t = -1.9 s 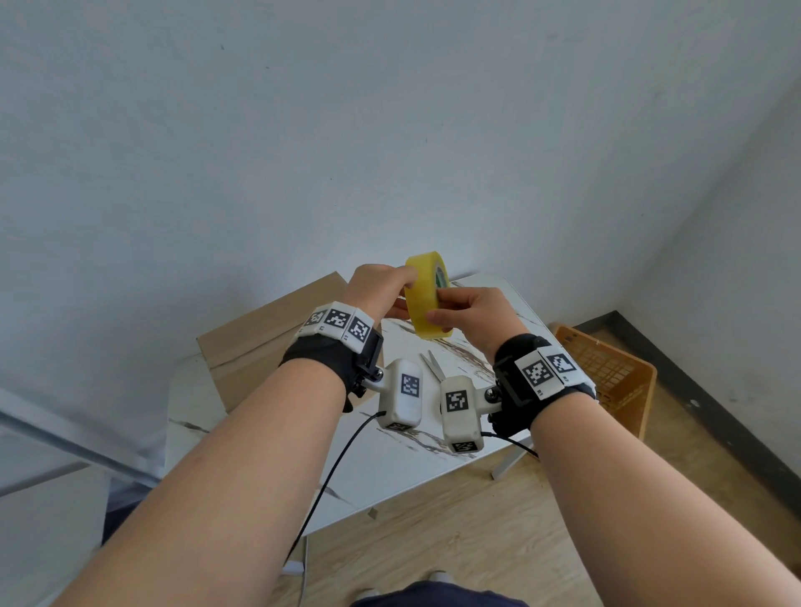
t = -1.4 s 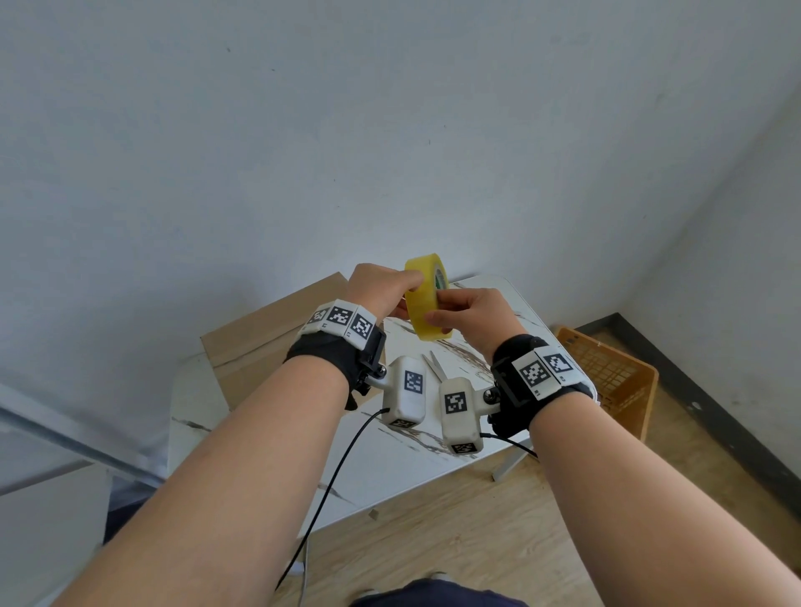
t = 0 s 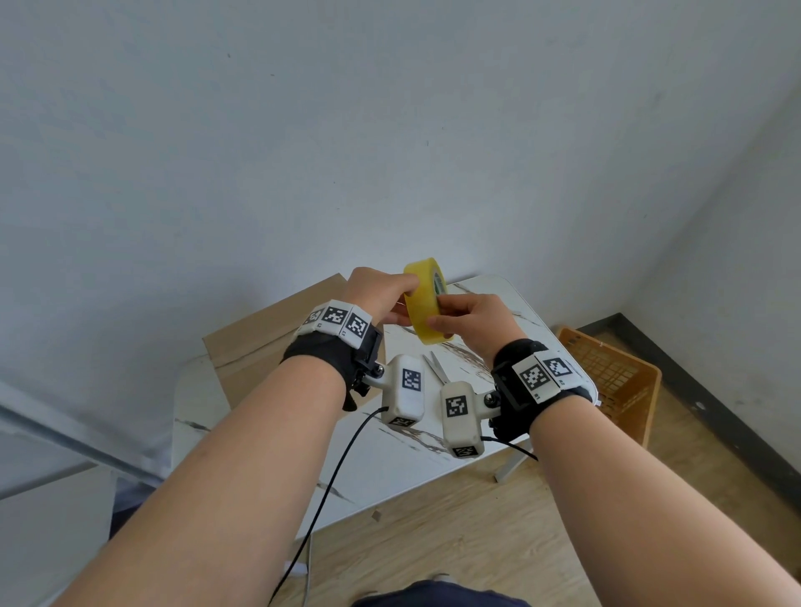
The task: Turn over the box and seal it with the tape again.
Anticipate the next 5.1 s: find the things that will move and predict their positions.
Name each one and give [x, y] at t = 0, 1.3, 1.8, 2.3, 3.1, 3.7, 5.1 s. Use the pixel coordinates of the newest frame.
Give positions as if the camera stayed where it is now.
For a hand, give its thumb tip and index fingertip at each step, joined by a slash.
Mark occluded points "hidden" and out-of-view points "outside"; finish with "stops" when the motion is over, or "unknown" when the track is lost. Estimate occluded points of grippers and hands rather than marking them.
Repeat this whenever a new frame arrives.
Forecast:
yellow tape roll: [427, 300] [424, 303] [424, 303] [422, 304] [424, 301] [427, 292] [431, 283]
left hand: [411, 293]/[414, 297] [416, 293]/[410, 286] [415, 299]/[409, 282] [414, 304]/[405, 263] [416, 303]/[411, 275] [419, 294]/[412, 277] [424, 284]/[418, 260]
right hand: [428, 321]/[425, 300] [438, 299]/[445, 282] [441, 301]/[446, 282] [441, 305]/[450, 292] [443, 300]/[451, 287] [441, 293]/[456, 289] [448, 285]/[456, 279]

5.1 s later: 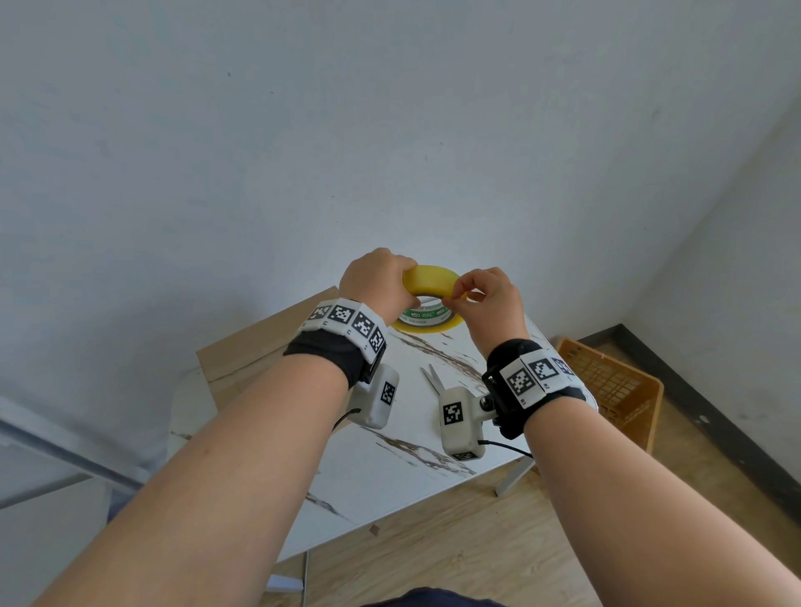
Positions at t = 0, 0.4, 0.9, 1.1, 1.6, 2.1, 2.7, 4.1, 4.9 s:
yellow tape roll: [428, 299] [430, 298] [424, 305] [425, 303] [425, 302] [418, 308] [422, 302] [413, 300] [414, 309]
left hand: [422, 299]/[416, 275] [417, 304]/[415, 270] [414, 307]/[412, 279] [417, 307]/[415, 278] [414, 304]/[412, 274] [407, 308]/[409, 271] [401, 309]/[402, 272] [397, 301]/[401, 273] [396, 309]/[405, 290]
right hand: [446, 300]/[453, 295] [455, 297]/[457, 281] [450, 307]/[455, 298] [455, 301]/[454, 292] [452, 302]/[455, 291] [443, 315]/[453, 309] [437, 302]/[448, 284] [455, 291]/[449, 297] [444, 320]/[450, 320]

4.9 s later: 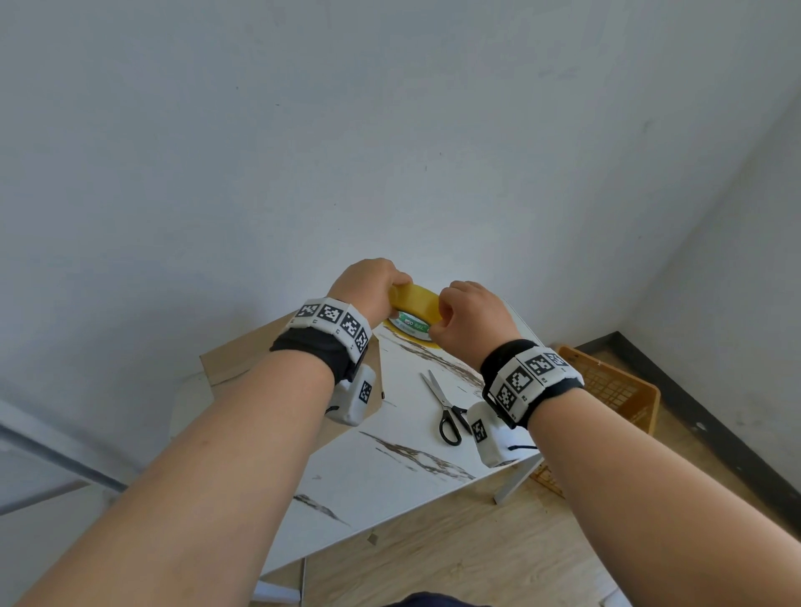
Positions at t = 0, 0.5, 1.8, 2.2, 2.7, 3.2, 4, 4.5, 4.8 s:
yellow tape roll: [414, 314] [416, 304] [412, 299] [410, 316] [414, 306] [414, 292] [413, 305] [417, 288] [416, 287]
left hand: [396, 314]/[406, 296] [392, 301]/[400, 289] [383, 291]/[391, 286] [416, 312]/[412, 289] [406, 301]/[401, 296] [410, 293]/[402, 282] [408, 297]/[406, 288] [411, 289]/[400, 283] [413, 286]/[401, 281]
right hand: [443, 324]/[449, 324] [448, 303]/[441, 302] [441, 301]/[438, 306] [447, 303]/[437, 302] [439, 303]/[433, 306] [434, 292]/[429, 293] [438, 306]/[433, 310] [438, 289]/[434, 268] [434, 287]/[435, 287]

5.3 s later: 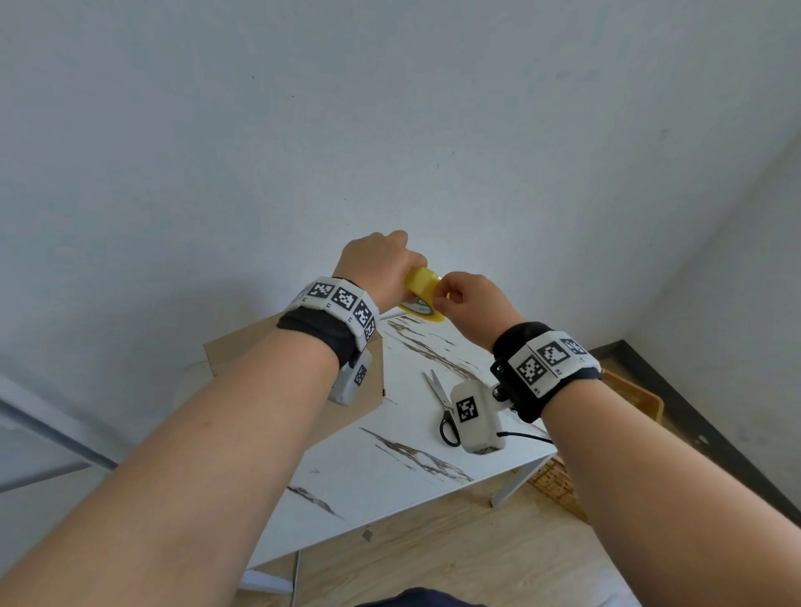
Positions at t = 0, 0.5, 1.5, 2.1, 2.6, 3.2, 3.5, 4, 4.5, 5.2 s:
yellow tape roll: [423, 294] [422, 297] [423, 298] [423, 302] [420, 315] [422, 284] [426, 297] [443, 309] [438, 318] [441, 289]
left hand: [415, 289]/[416, 275] [410, 286]/[414, 279] [407, 291]/[404, 285] [428, 298]/[419, 285] [422, 310]/[422, 276] [410, 283]/[409, 265] [405, 280]/[411, 256] [423, 272]/[441, 264] [448, 271]/[444, 270] [410, 230]/[406, 238]
right hand: [440, 298]/[437, 304] [429, 310]/[443, 310] [423, 292]/[435, 296] [440, 305]/[462, 302] [448, 305]/[472, 305] [492, 239]/[498, 249] [459, 249]/[457, 235] [447, 236]/[452, 225] [465, 231]/[466, 221] [431, 260]/[434, 284]

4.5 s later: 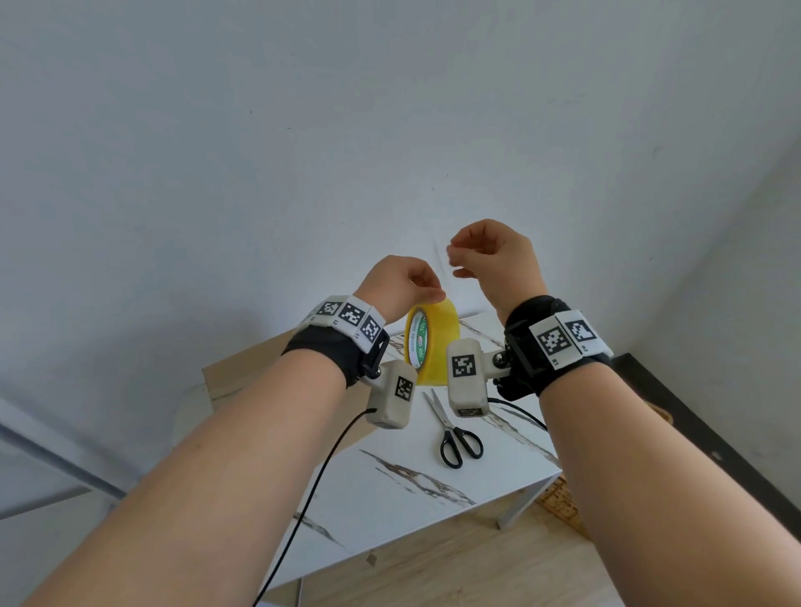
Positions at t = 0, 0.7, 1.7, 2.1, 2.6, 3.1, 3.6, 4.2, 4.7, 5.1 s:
yellow tape roll: [432, 340] [435, 311] [413, 381] [403, 390] [398, 394] [398, 396] [398, 397] [399, 398] [398, 408] [399, 392]
brown cardboard box: [250, 369] [250, 369] [250, 369] [250, 369] [250, 369] [250, 369] [250, 369] [291, 404] [297, 415] [301, 420]
left hand: [442, 294]/[437, 293] [403, 254]/[400, 262] [339, 280]/[320, 291] [336, 298]/[325, 309] [339, 308]/[325, 316] [342, 307]/[325, 318] [334, 309]/[330, 307] [347, 319]/[332, 331] [344, 317]/[332, 331] [326, 315]/[311, 337]
right hand: [456, 255]/[457, 245] [423, 284]/[428, 306] [399, 341]/[414, 361] [386, 352]/[402, 368] [389, 379]/[393, 371] [388, 391]/[390, 390] [389, 392]/[391, 387] [385, 382]/[391, 381] [379, 364]/[391, 389] [393, 361]/[408, 379]

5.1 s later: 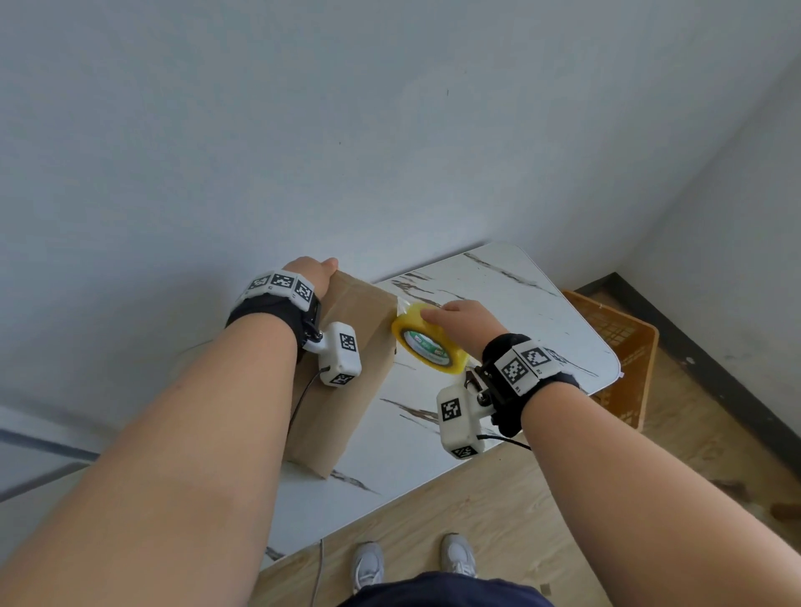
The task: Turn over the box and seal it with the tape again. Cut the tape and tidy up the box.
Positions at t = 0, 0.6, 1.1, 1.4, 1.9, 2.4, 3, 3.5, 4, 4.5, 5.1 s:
yellow tape roll: [428, 340] [421, 317] [409, 310] [407, 306] [403, 302] stops
brown cardboard box: [337, 389] [345, 392] [350, 397] [353, 404] [360, 404] [358, 400] [360, 409] [363, 419] [362, 415] [377, 419] [377, 419]
black-handled scissors: hidden [492, 367] [492, 367] [492, 367] [492, 367] [491, 354] [498, 311] [522, 391] [457, 325] [452, 293] [447, 303]
left hand: [334, 260]/[317, 286] [380, 282]/[371, 275] [365, 281]/[365, 278] [358, 284]/[356, 292] [360, 284]/[357, 289] [359, 282]/[357, 287] [357, 285]/[357, 291] [359, 281]/[353, 283] [352, 281]/[368, 263] [400, 297]/[383, 277] [394, 297]/[381, 277]
right hand: [422, 308]/[436, 326] [410, 294]/[417, 301] [404, 291]/[409, 291] [429, 282]/[429, 273] [471, 354]/[465, 353] [477, 380]/[484, 387] [435, 315]/[445, 328] [417, 331]/[425, 378] [392, 314]/[401, 364] [392, 310]/[398, 341] [389, 315]/[403, 349]

